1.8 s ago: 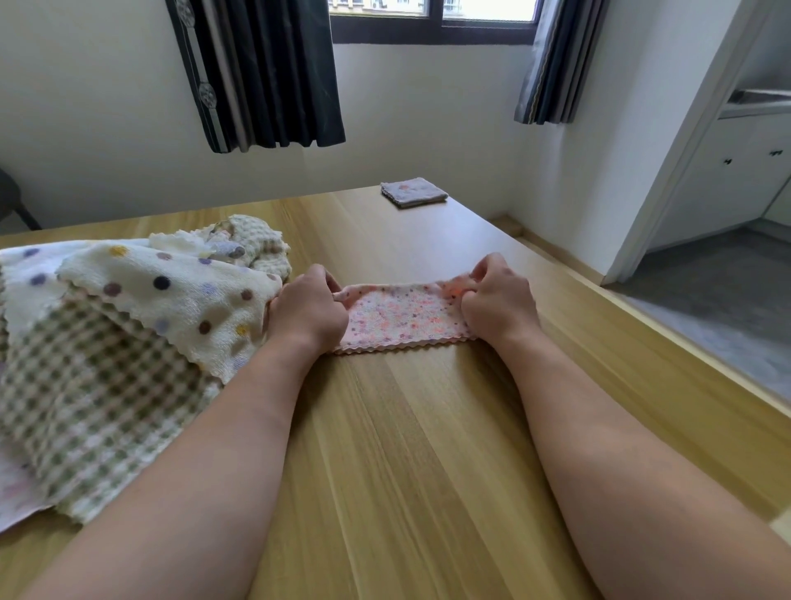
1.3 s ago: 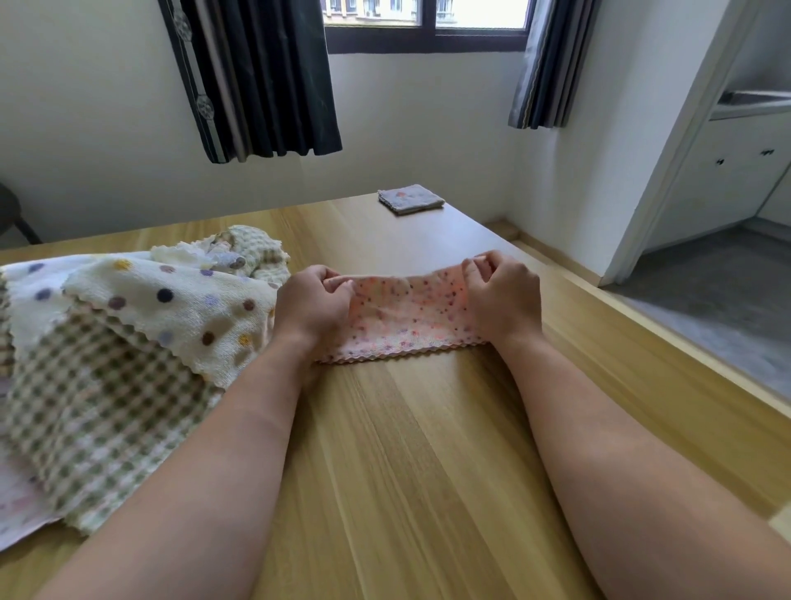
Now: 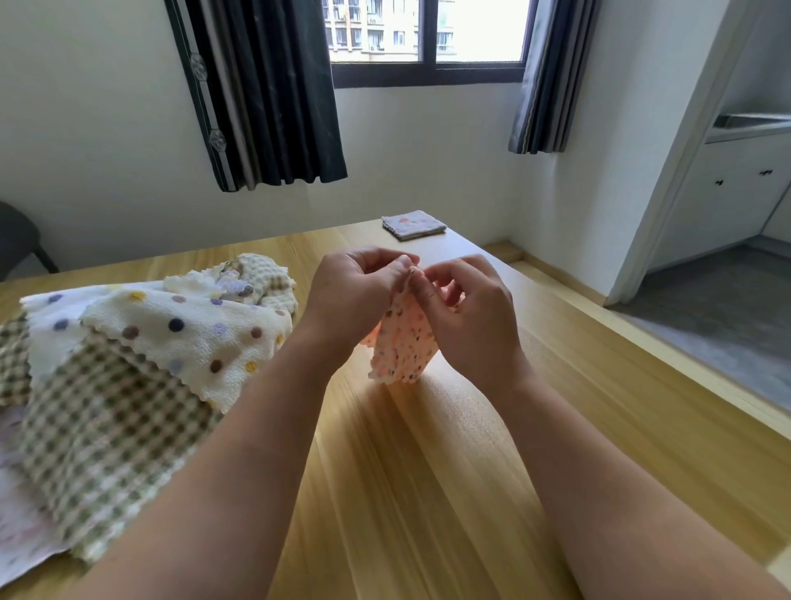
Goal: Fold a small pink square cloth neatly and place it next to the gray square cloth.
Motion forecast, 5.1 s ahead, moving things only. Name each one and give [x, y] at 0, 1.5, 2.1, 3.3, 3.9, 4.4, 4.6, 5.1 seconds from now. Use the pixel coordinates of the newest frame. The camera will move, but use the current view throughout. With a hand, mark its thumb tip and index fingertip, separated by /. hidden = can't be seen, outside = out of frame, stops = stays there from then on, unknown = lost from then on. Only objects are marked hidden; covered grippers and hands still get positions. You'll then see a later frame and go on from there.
pink speckled square cloth: [402, 334] [349, 342] [374, 334] [422, 346] [430, 340] [423, 350] [428, 342] [456, 288]
left hand: [403, 256]/[414, 259] [366, 271]/[371, 276] [357, 256]/[366, 263] [385, 339]/[382, 324] [408, 358]/[394, 315] [407, 344]/[413, 340] [419, 347]/[421, 337] [448, 300]/[450, 283]
right hand: [416, 273]/[421, 280] [384, 331]/[380, 330] [399, 296]/[426, 341] [447, 310]/[455, 309] [462, 304]/[455, 299] [440, 336]/[437, 338] [452, 344]/[448, 347] [470, 300]/[460, 291]

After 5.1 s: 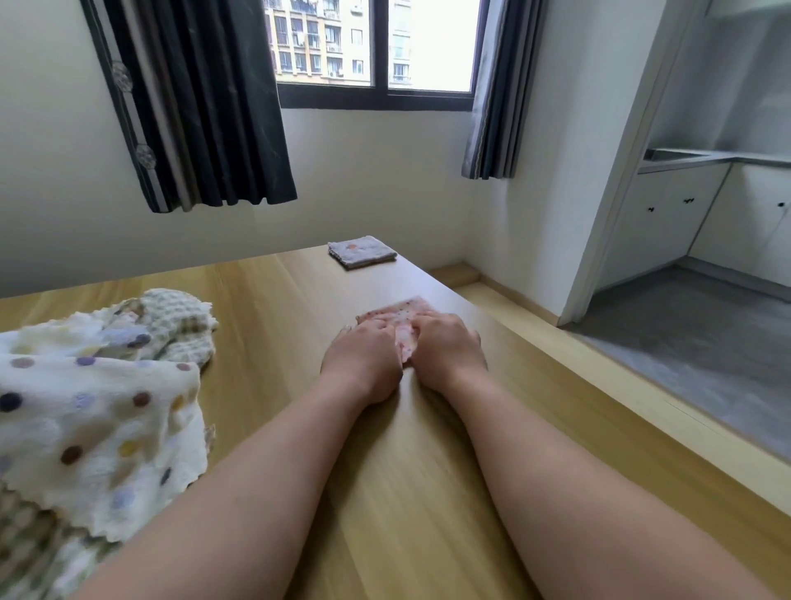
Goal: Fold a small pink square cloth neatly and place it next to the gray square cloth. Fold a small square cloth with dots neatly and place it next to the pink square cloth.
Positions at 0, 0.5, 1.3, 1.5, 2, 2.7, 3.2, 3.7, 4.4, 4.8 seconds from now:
pink speckled square cloth: [402, 328] [396, 281] stops
cream polka-dot square cloth: [93, 433] [93, 433] [93, 433] [93, 433] [93, 433] [117, 375] [175, 315] [235, 313] [338, 293] [359, 374]
left hand: [394, 339]/[398, 319] [386, 290]/[379, 291] [367, 292]/[357, 268] [356, 323]/[347, 295] [203, 498]/[244, 481] [59, 475]/[115, 444] outside [28, 209]/[33, 257] [171, 252]/[155, 214] [205, 278]/[213, 252]
right hand: [419, 339]/[408, 328] [414, 291]/[401, 276] [419, 274]/[411, 256] [405, 300]/[397, 285] [318, 407]/[306, 378] [149, 488]/[148, 474] [173, 188]/[156, 222] [286, 158]/[304, 204] [412, 179]/[406, 213] [448, 232]/[433, 239]

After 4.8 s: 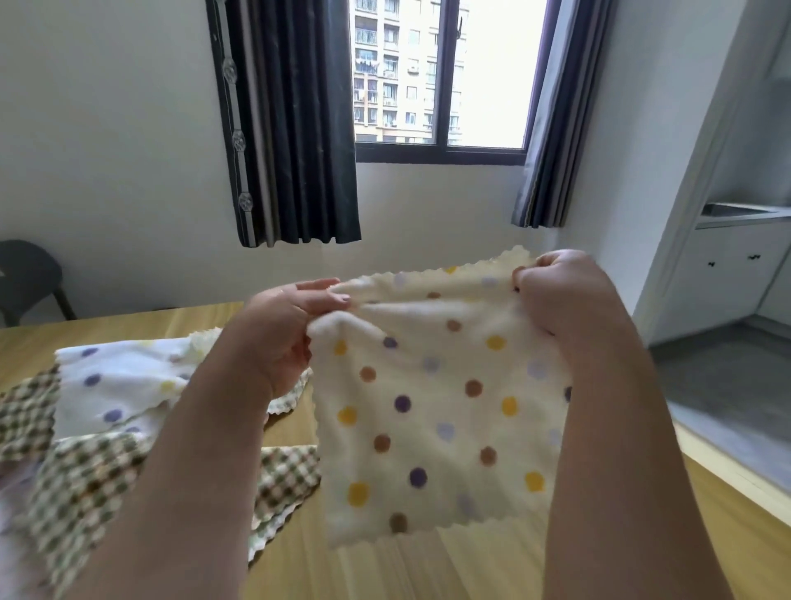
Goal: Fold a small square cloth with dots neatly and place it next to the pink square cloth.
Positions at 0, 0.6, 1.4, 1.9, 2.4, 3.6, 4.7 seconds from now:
cream polka-dot square cloth: [439, 396] [454, 461] [451, 422] [454, 425] [446, 431] stops
left hand: [350, 309]/[348, 290] [364, 391]/[364, 372] [384, 388]/[389, 377] [375, 432]/[381, 418] [375, 448]/[377, 432] [425, 408]/[411, 379] [372, 399]/[376, 387]
right hand: [529, 286]/[516, 290] [528, 384]/[518, 392] [534, 370]/[521, 378] [529, 384]/[530, 409] [531, 428]/[511, 419] [437, 414]/[435, 400] [528, 400]/[525, 389]

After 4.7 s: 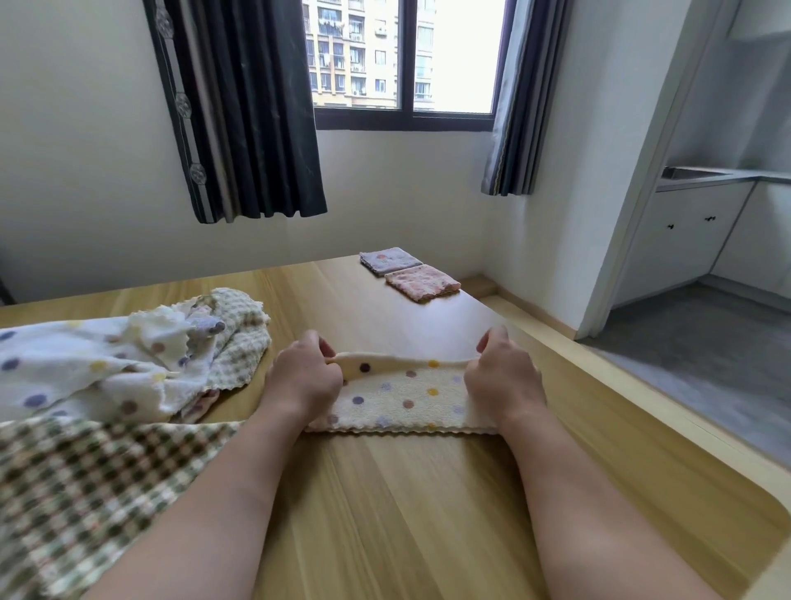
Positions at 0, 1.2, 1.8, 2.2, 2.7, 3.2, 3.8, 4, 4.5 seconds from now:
cream polka-dot square cloth: [403, 395] [393, 354] [392, 372] [378, 348] [361, 364] [373, 374] [382, 364] [395, 366] [416, 379]
left hand: [327, 368]/[332, 356] [386, 296]/[385, 294] [412, 315]/[414, 320] [380, 284]/[384, 290] [349, 272]/[353, 279] [348, 290]/[353, 281] [345, 295]/[347, 290] [376, 278]/[361, 304] [384, 341]/[367, 324]
right hand: [484, 360]/[482, 350] [415, 338]/[411, 327] [405, 326]/[435, 317] [396, 351]/[399, 357] [399, 341]/[400, 354] [407, 336]/[392, 344] [425, 322]/[423, 339] [430, 329]/[421, 347] [446, 322]/[453, 342]

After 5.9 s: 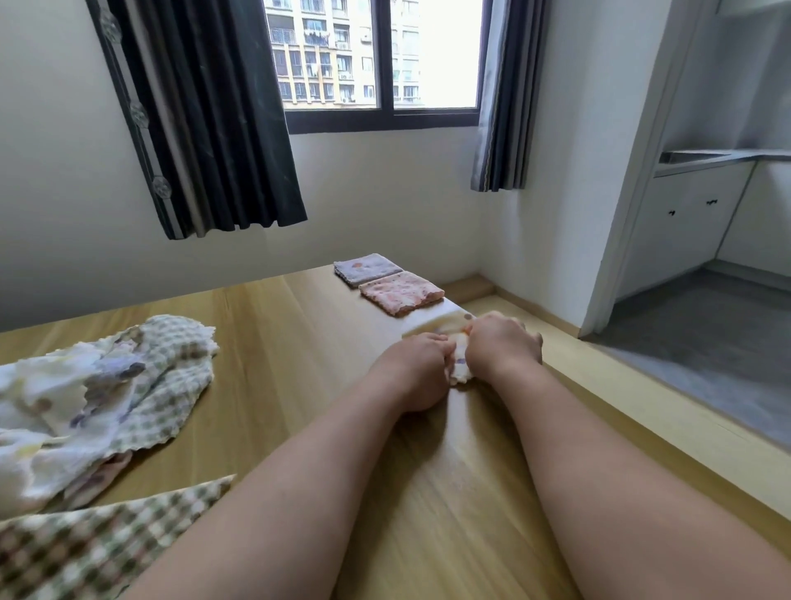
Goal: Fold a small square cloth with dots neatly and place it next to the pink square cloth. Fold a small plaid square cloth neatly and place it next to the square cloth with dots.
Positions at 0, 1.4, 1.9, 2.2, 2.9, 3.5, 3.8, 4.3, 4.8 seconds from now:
cream polka-dot square cloth: [454, 343] [409, 351] stops
green and beige plaid square cloth: [93, 544] [93, 544] [170, 541] [177, 541] [256, 476] [342, 429] [336, 404] [331, 371] [339, 317]
left hand: [449, 354]/[448, 351] [178, 513]/[195, 513] outside outside [169, 424]/[181, 442] [202, 425]/[229, 415] [180, 326]/[161, 347] [116, 287]/[129, 295] [84, 269]/[88, 271]
right hand: [476, 343]/[471, 327] [292, 436]/[274, 414] [138, 540]/[131, 512] [134, 527]/[150, 517] [264, 439]/[272, 408] [389, 362]/[387, 348] [387, 345]/[392, 325] [370, 253]/[345, 246] [323, 211]/[357, 198]

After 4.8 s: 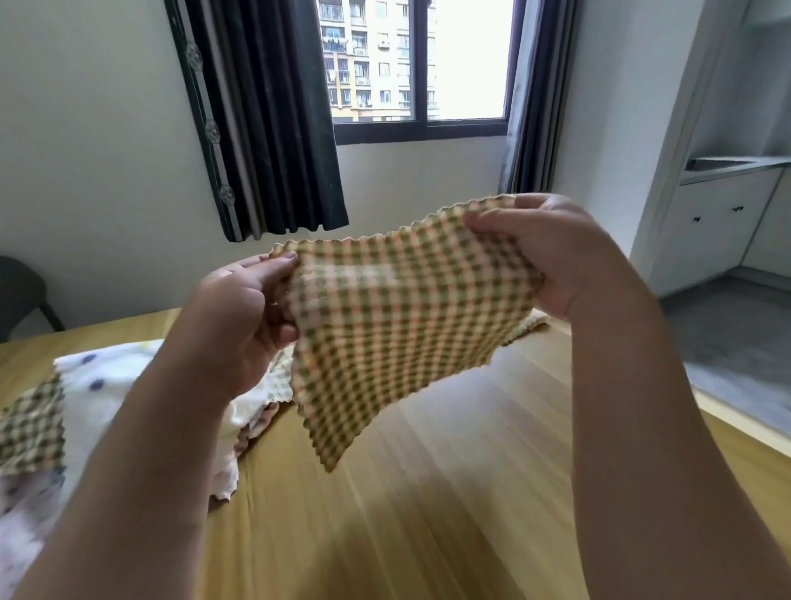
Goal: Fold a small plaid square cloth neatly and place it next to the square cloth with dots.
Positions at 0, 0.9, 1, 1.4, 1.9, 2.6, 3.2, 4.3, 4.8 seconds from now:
green and beige plaid square cloth: [402, 309] [409, 403] [410, 406] [413, 440] [413, 436] [412, 440] [417, 443] [419, 437] [418, 445]
left hand: [294, 261]/[303, 262] [327, 351]/[321, 347] [322, 361]/[321, 354] [323, 417]/[330, 406] [336, 471]/[335, 440] [332, 465]/[335, 448] [381, 492]/[344, 461] [368, 397]/[340, 394] [340, 400]/[339, 404]
right hand: [461, 223]/[473, 213] [467, 323]/[467, 324] [466, 329]/[465, 331] [479, 418]/[472, 414] [475, 420]/[471, 428] [485, 419]/[472, 423] [475, 421]/[471, 423] [475, 390]/[474, 382] [488, 392]/[486, 390]

